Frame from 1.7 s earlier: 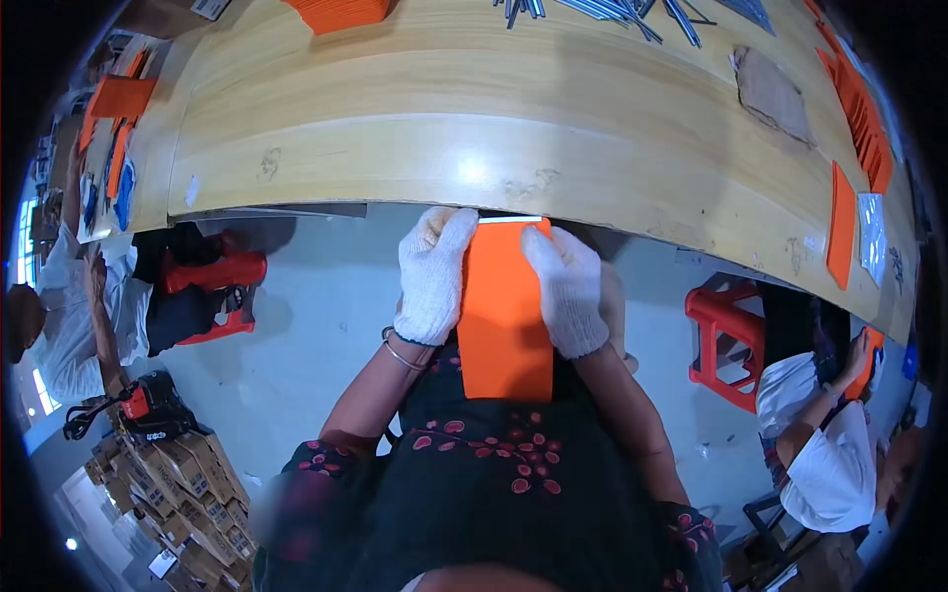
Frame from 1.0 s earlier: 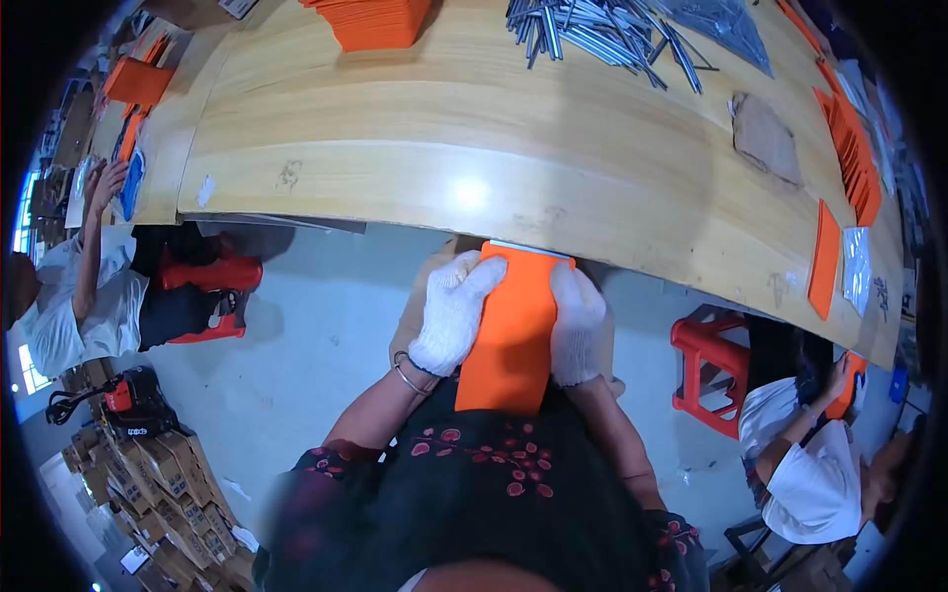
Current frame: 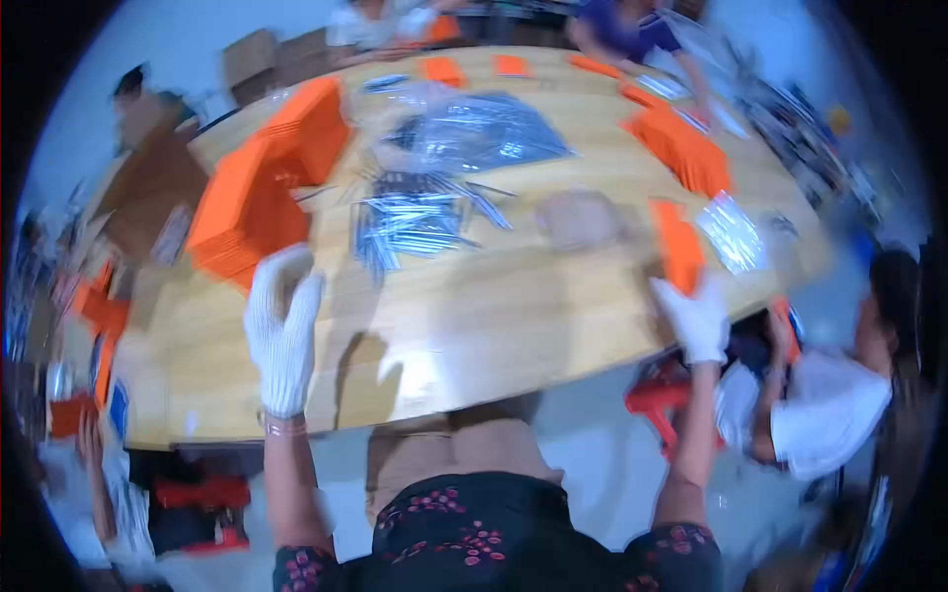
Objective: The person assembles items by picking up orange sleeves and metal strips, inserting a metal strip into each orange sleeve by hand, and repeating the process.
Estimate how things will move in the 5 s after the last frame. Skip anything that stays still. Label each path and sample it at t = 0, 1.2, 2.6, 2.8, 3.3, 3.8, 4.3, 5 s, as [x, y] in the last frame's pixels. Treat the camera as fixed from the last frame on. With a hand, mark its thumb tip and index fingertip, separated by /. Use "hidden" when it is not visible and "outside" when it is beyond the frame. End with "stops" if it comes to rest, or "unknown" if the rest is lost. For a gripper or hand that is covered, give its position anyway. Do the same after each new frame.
orange sleeve: [237, 185] [197, 181] [626, 181] [634, 188] [622, 184] [660, 191] [689, 316] [512, 373]
left hand: [316, 282]/[312, 260] [227, 263]/[173, 230] [354, 482]/[357, 470] [363, 472]/[372, 464] [361, 440]/[374, 436] [356, 440]/[365, 438] [350, 445]/[357, 444] [448, 458]/[454, 428]
right hand: [660, 287]/[689, 283] [665, 247]/[686, 222] [603, 193]/[617, 190] [611, 202]/[629, 203] [603, 197]/[620, 197] [632, 203]/[636, 205] [669, 321]/[680, 310] [475, 401]/[493, 379]

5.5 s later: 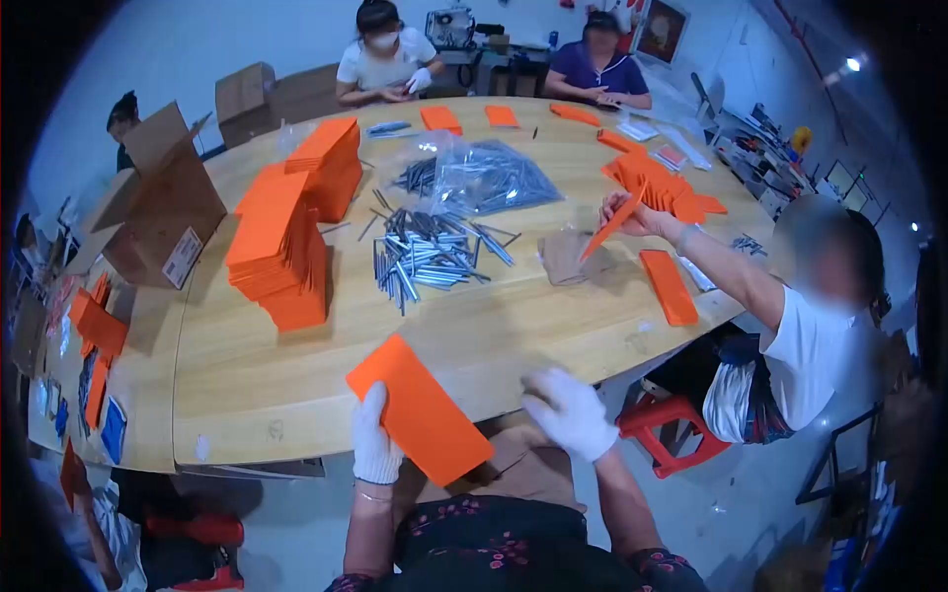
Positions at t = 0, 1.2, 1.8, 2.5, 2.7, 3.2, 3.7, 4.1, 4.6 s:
orange sleeve: [419, 410] [425, 390] [423, 415] [420, 421] [419, 422] [458, 443] [469, 459] stops
metal strip: hidden [469, 237] [443, 329] [437, 339] [437, 340] [457, 383] [464, 412] [459, 416] [454, 419]
left hand: [377, 388]/[391, 376] [407, 375]/[411, 368] [407, 405]/[407, 398] [408, 414]/[407, 413] [409, 412]/[408, 412] [449, 432]/[449, 426] [463, 447]/[463, 439] stops
right hand: [531, 402]/[531, 380] [472, 246]/[473, 240] [442, 338]/[436, 323] [436, 350]/[431, 336] [438, 352]/[433, 338] [471, 386]/[468, 380] [468, 413]/[472, 410] [464, 417]/[472, 413] [457, 419]/[467, 417]

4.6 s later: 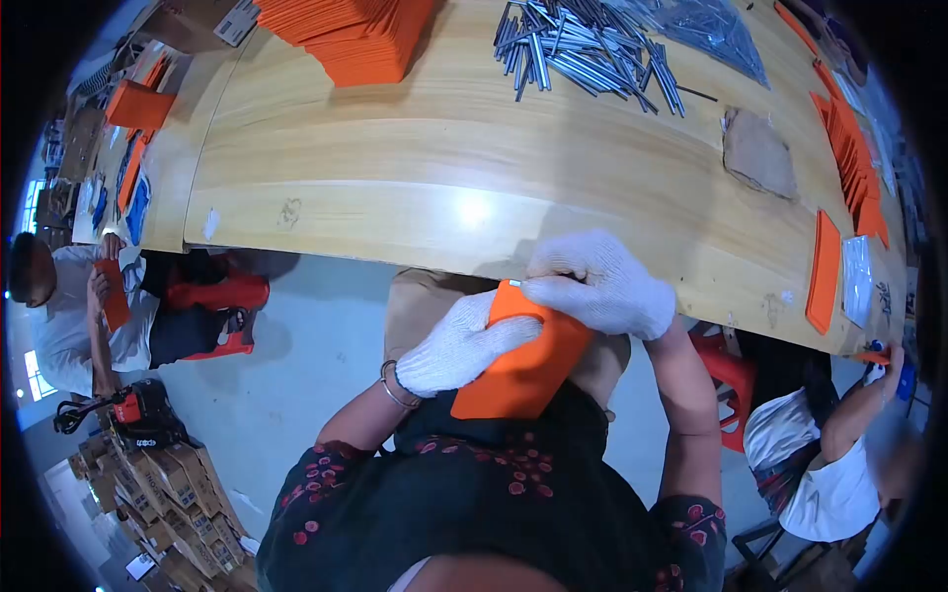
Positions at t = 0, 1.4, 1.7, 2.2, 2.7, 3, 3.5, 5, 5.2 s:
orange sleeve: [521, 351] [507, 368] [510, 368] [516, 366] [516, 368] [520, 365] stops
left hand: [528, 330]/[535, 317] [490, 293]/[499, 296] unknown
right hand: [535, 290]/[550, 291] [541, 343]/[534, 341] [539, 310]/[524, 311] [535, 308]/[524, 311] [529, 317]/[521, 318] stops

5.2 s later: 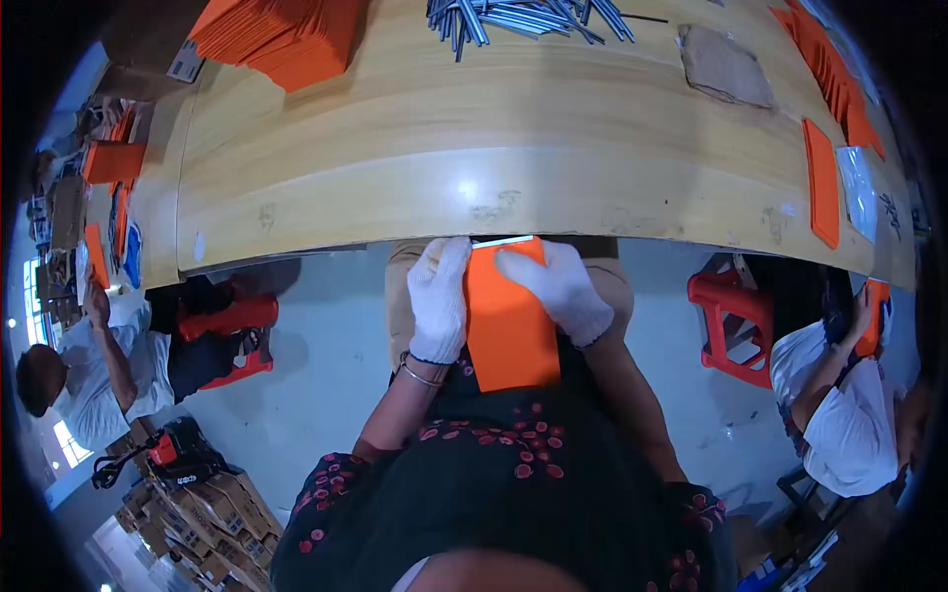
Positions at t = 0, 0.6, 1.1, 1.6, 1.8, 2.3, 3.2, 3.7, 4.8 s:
orange sleeve: [510, 314] [493, 312] [488, 307] [491, 319] [487, 329] [466, 311] [829, 155] [835, 172] [835, 172]
metal strip: [502, 241] [494, 237] [495, 237] [493, 235] [487, 242] [448, 226] hidden hidden hidden
left hand: [458, 243]/[468, 243] [451, 263]/[462, 257] [455, 253]/[464, 250] [454, 253]/[467, 253] [447, 271]/[458, 262] [393, 250]/[407, 239] [497, 62]/[509, 61] [473, 54]/[484, 62] [472, 51]/[480, 63]
right hand: [505, 265]/[505, 273] [512, 250]/[507, 263] [517, 246]/[512, 260] [509, 241]/[503, 247] [500, 265]/[497, 265] [512, 311]/[474, 264] [816, 182]/[840, 194] [643, 12]/[643, 13] [245, 2]/outside

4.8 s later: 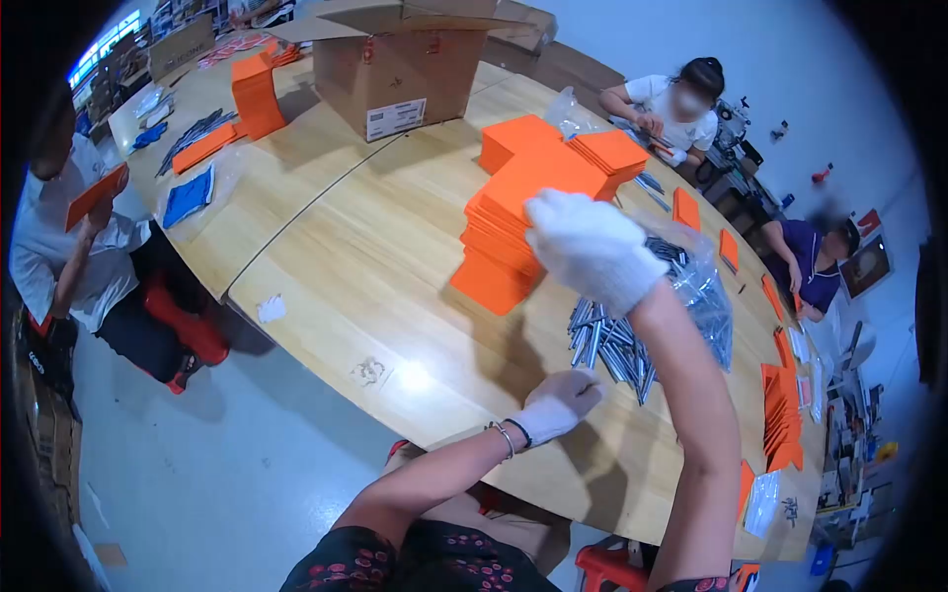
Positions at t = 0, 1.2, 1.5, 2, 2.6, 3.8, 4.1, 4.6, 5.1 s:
orange sleeve: [542, 181] [680, 430] [767, 450] [754, 415] [582, 473] [565, 457] stops
metal strip: [679, 390] [679, 390] [679, 390] [679, 390] [679, 390] [658, 388] [656, 394] [657, 398] [650, 421]
left hand: [597, 390]/[590, 393] [650, 458]/[652, 445] [603, 446]/[606, 441] [594, 457]/[598, 449] [594, 448]/[600, 443] [572, 443]/[573, 434] stops
right hand: [550, 241]/[546, 217] [693, 439]/[693, 426] [756, 452]/[752, 455] [743, 421]/[732, 441] [631, 459]/[637, 443] [662, 399]/[663, 394] [661, 406]/[662, 403] [659, 406]/[660, 404] [650, 433]/[650, 421]

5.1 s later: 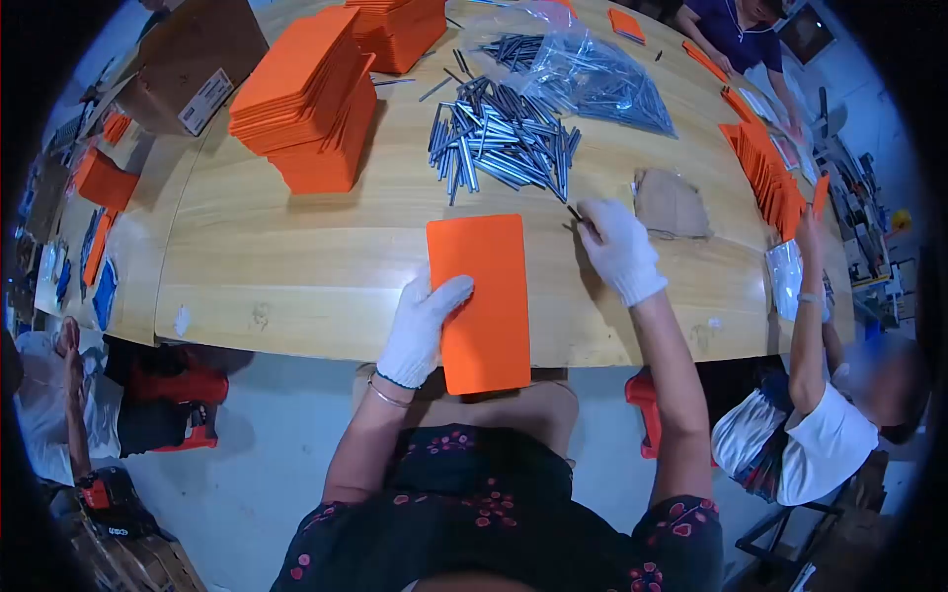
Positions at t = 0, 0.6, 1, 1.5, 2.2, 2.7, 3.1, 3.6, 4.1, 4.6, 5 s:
orange sleeve: [480, 302] [497, 332] [436, 342] [409, 354] [418, 354] [460, 348] [466, 361] [428, 363] [428, 376] [440, 396] [447, 410]
metal strip: [578, 216] [520, 255] [512, 247] [472, 268] [482, 256] [483, 269] [483, 280] [483, 294] [486, 300] [456, 339] [453, 353]
left hand: [463, 285]/[468, 269] [476, 320]/[483, 296] [419, 337]/[426, 314] [399, 353]/[395, 333] [408, 357]/[403, 336] [444, 352]/[444, 333] [457, 375]/[452, 351] [416, 376]/[407, 343] [420, 389]/[404, 350] [432, 398]/[418, 358] [433, 394]/[424, 380]
right hand: [589, 231]/[583, 217] [510, 278]/[501, 258] [502, 267]/[493, 247] [477, 278]/[466, 258] [482, 275]/[469, 257] [488, 297]/[466, 289] [486, 328]/[478, 329] [485, 295]/[468, 286] [487, 308]/[471, 307] [485, 338]/[472, 328] [476, 358]/[470, 347]

